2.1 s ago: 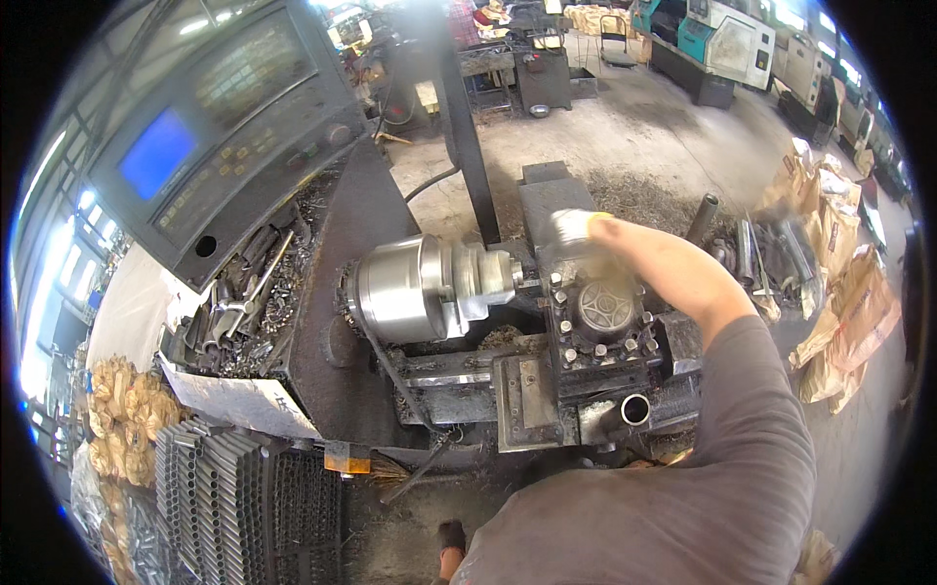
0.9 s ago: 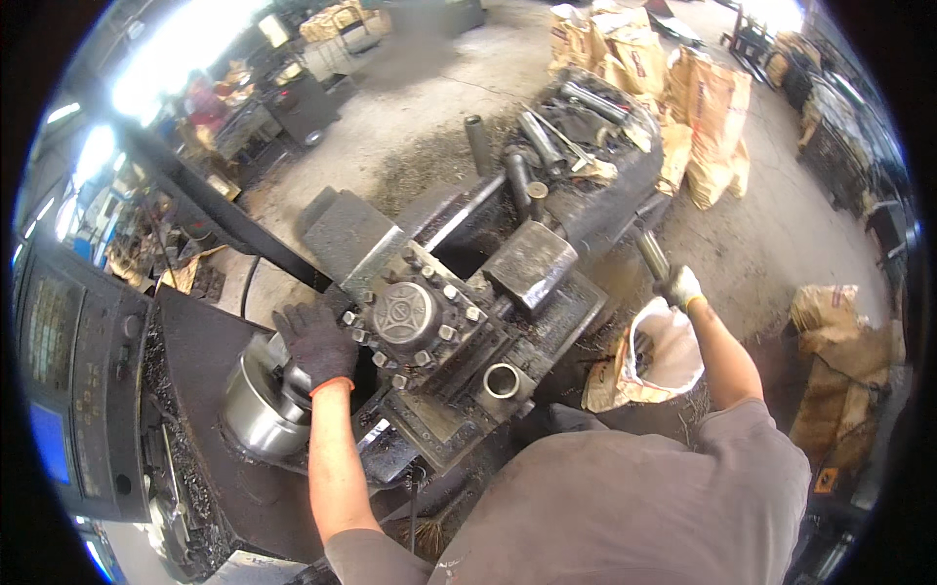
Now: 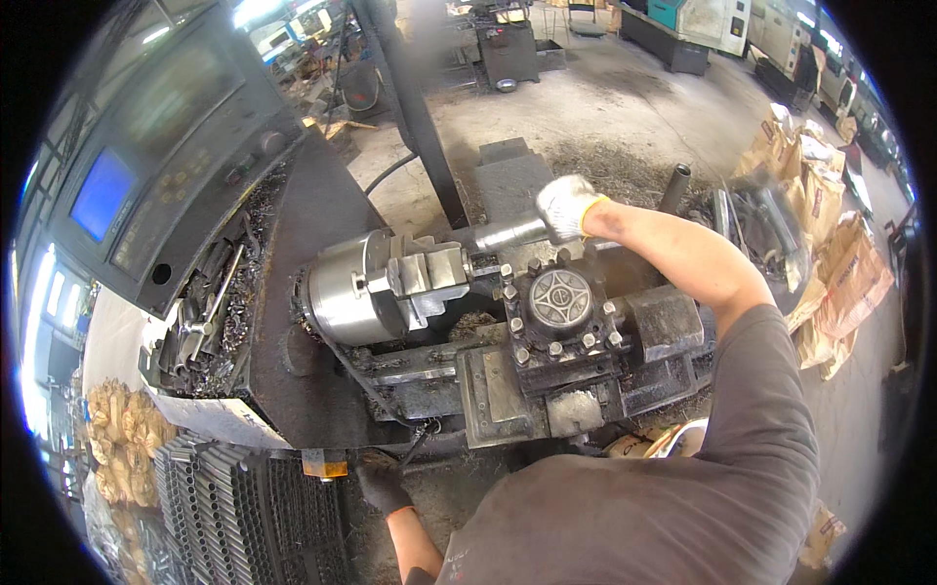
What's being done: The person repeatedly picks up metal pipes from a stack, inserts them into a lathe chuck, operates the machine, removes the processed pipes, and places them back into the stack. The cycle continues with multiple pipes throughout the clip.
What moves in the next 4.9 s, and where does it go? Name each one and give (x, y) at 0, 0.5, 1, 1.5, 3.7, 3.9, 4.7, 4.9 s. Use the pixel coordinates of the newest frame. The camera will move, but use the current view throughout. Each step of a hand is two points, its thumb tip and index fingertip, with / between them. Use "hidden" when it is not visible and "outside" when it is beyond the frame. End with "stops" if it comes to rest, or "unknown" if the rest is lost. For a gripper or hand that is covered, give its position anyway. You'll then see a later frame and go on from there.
steel pipe: (512, 233) (489, 264) (468, 268) (468, 268) hidden hidden hidden hidden
left hand: (366, 456)/(372, 446) (322, 477)/(333, 473) (328, 478)/(316, 476) (265, 204)/(229, 178) outside outside outside outside
right hand: (561, 232)/(562, 224) (509, 264)/(497, 256) (536, 247)/(521, 204) (681, 313)/(664, 291) (441, 570)/(445, 568) outside (391, 583)/(391, 580) (309, 578)/(303, 569)

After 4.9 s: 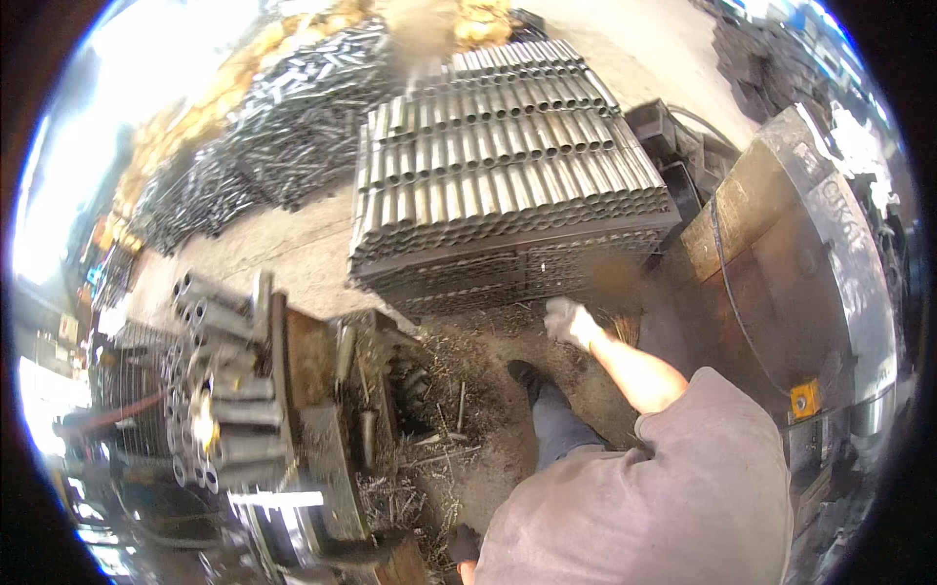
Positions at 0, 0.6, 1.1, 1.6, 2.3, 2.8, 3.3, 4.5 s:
steel pipe: hidden hidden (564, 175) outside outside stops
steel pipe: hidden hidden (581, 176) outside outside stops
left hand: (464, 519)/(464, 520) (467, 445)/(466, 452) (474, 417)/(463, 415) outside outside outside outside outside
right hand: (546, 319)/(546, 301) (608, 140)/(600, 145) (584, 185)/(588, 188) outside outside outside outside (283, 561)/(279, 560)

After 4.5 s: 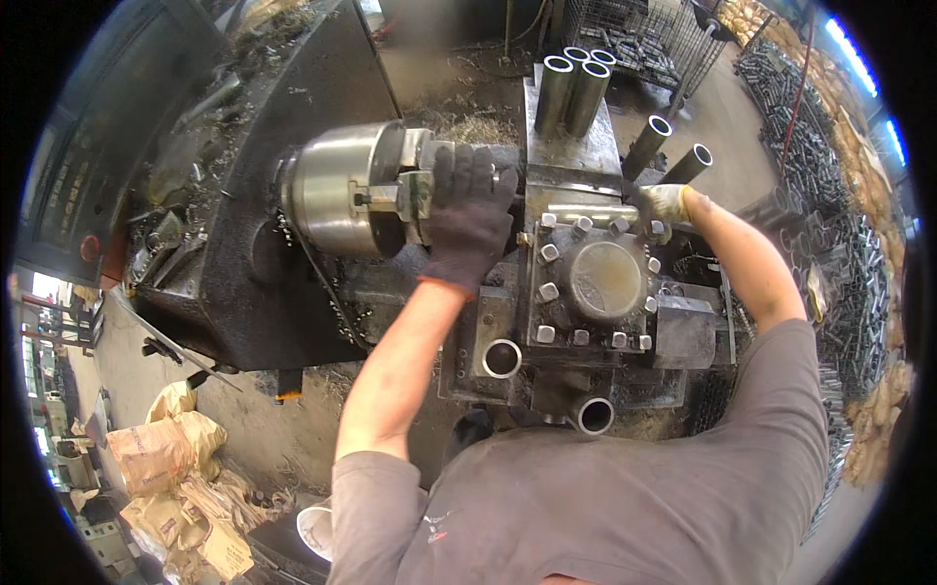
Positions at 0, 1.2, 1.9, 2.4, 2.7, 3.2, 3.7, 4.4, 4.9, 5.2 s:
steel pipe: (589, 215) hidden (587, 207) (665, 168) (758, 249) (515, 522) outside outside stops
steel pipe: (501, 360) (540, 198) (497, 185) (504, 197) (509, 205) (509, 205) hidden hidden hidden hidden
left hand: (512, 215)/(507, 177) (294, 390)/(308, 385) (269, 395)/(284, 402) (151, 301)/(126, 285) (133, 195)/(104, 182) (501, 487)/(485, 455) outside outside outside outside
right hand: (643, 237)/(633, 222) (594, 229)/(595, 212) (499, 204)/(488, 182) (657, 189)/(666, 170) (756, 270)/(758, 227) (498, 531)/(476, 527) outside outside outside outside

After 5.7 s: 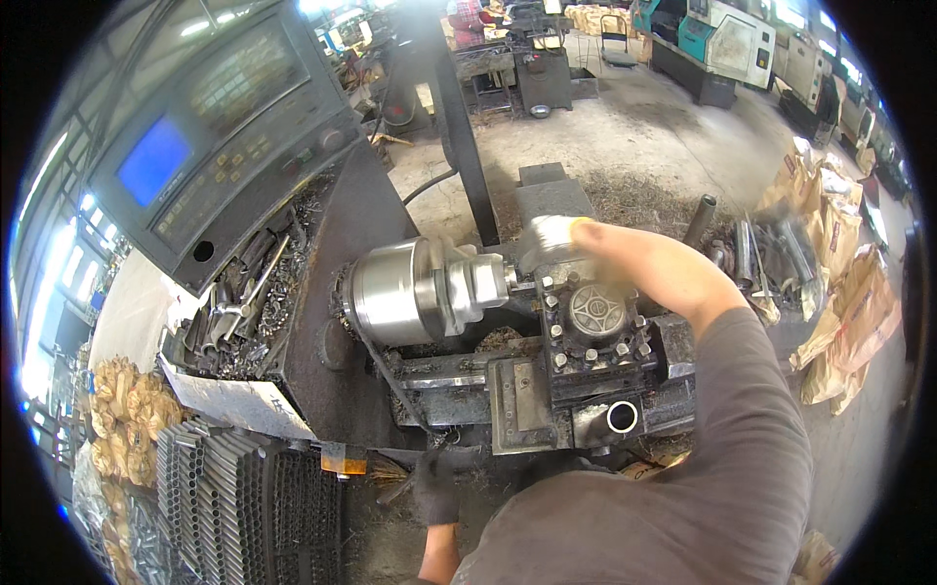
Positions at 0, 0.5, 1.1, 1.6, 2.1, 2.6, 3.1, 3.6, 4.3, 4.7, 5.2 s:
steel pipe: (514, 276) (641, 361) (740, 435) hidden hidden hidden hidden hidden hidden hidden hidden
steel pipe: (611, 420) (611, 420) (611, 420) (601, 412) (542, 270) (510, 269) (514, 261) (511, 273) stops
left hand: (446, 459)/(436, 451) (520, 291)/(513, 256) (513, 289)/(504, 253) (494, 329)/(491, 282) (421, 300)/(400, 253) (393, 427)/(405, 426) (337, 476)/(351, 473) (347, 389)/(317, 375) (383, 368)/(349, 337) (320, 229)/(282, 194) (428, 376)/(413, 359)
right hand: (537, 271)/(534, 267) (546, 274)/(539, 269) (728, 446)/(731, 447) (591, 420)/(590, 394) (594, 270)/(592, 259) (520, 273)/(507, 278) (536, 272)/(518, 247) (643, 394)/(623, 381) (554, 468)/(536, 461) (581, 476)/(566, 462) (579, 458)/(562, 450)

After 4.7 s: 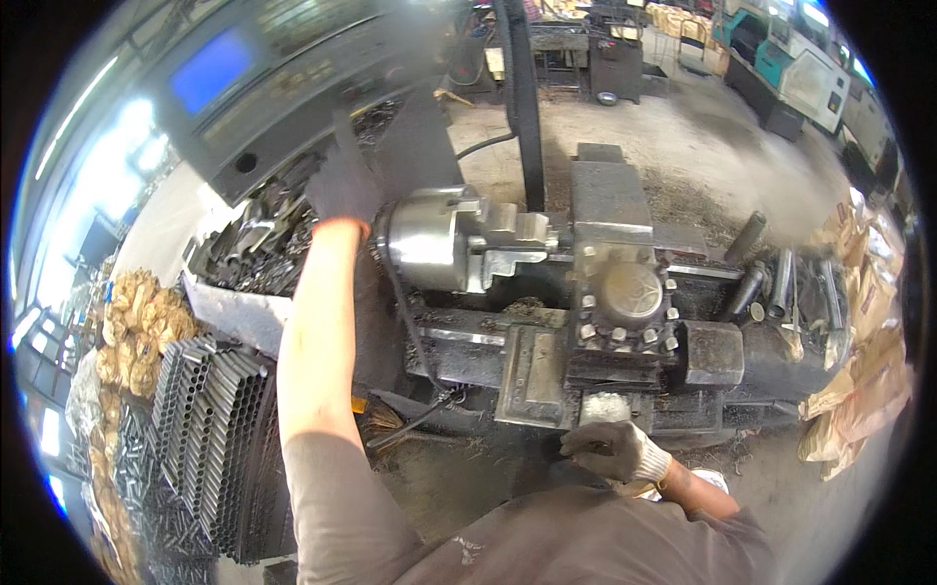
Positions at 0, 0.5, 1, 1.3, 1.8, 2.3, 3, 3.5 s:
left hand: (369, 158)/(336, 118) (448, 325)/(437, 306) outside outside outside outside outside outside
right hand: (578, 462)/(567, 443) (580, 442)/(565, 430) (457, 481)/(455, 479) (471, 457)/(478, 455) (367, 501)/(375, 499) (363, 573)/(366, 569) unknown

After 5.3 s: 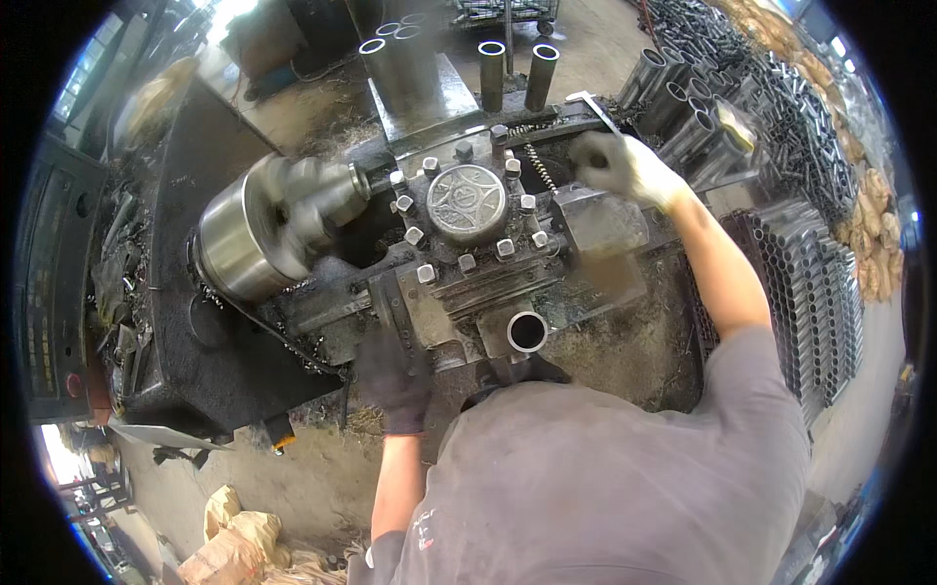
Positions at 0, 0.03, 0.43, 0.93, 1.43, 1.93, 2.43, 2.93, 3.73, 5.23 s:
steel pipe: (362, 187) (362, 187) (362, 187) (362, 187) (427, 151) (507, 117) (592, 90) (527, 379) outside outside
steel pipe: (524, 333) (524, 333) (504, 339) (407, 125) (391, 170) (359, 181) (359, 181) (359, 181) hidden hidden
left hand: (414, 353)/(379, 333) (400, 351)/(367, 332) (372, 343)/(344, 329) (306, 438)/(316, 428) (276, 459)/(295, 460) (281, 456)/(289, 451) (87, 313)/(61, 315) (527, 406)/(487, 365) (603, 535)/(604, 536) (693, 538)/(693, 533)
right hand: (576, 180)/(567, 163) (593, 198)/(582, 180) (515, 350)/(508, 314) (469, 118)/(465, 103) (446, 173)/(427, 160) (480, 149)/(474, 146) (577, 110)/(582, 82) (525, 420)/(501, 411) outside outside

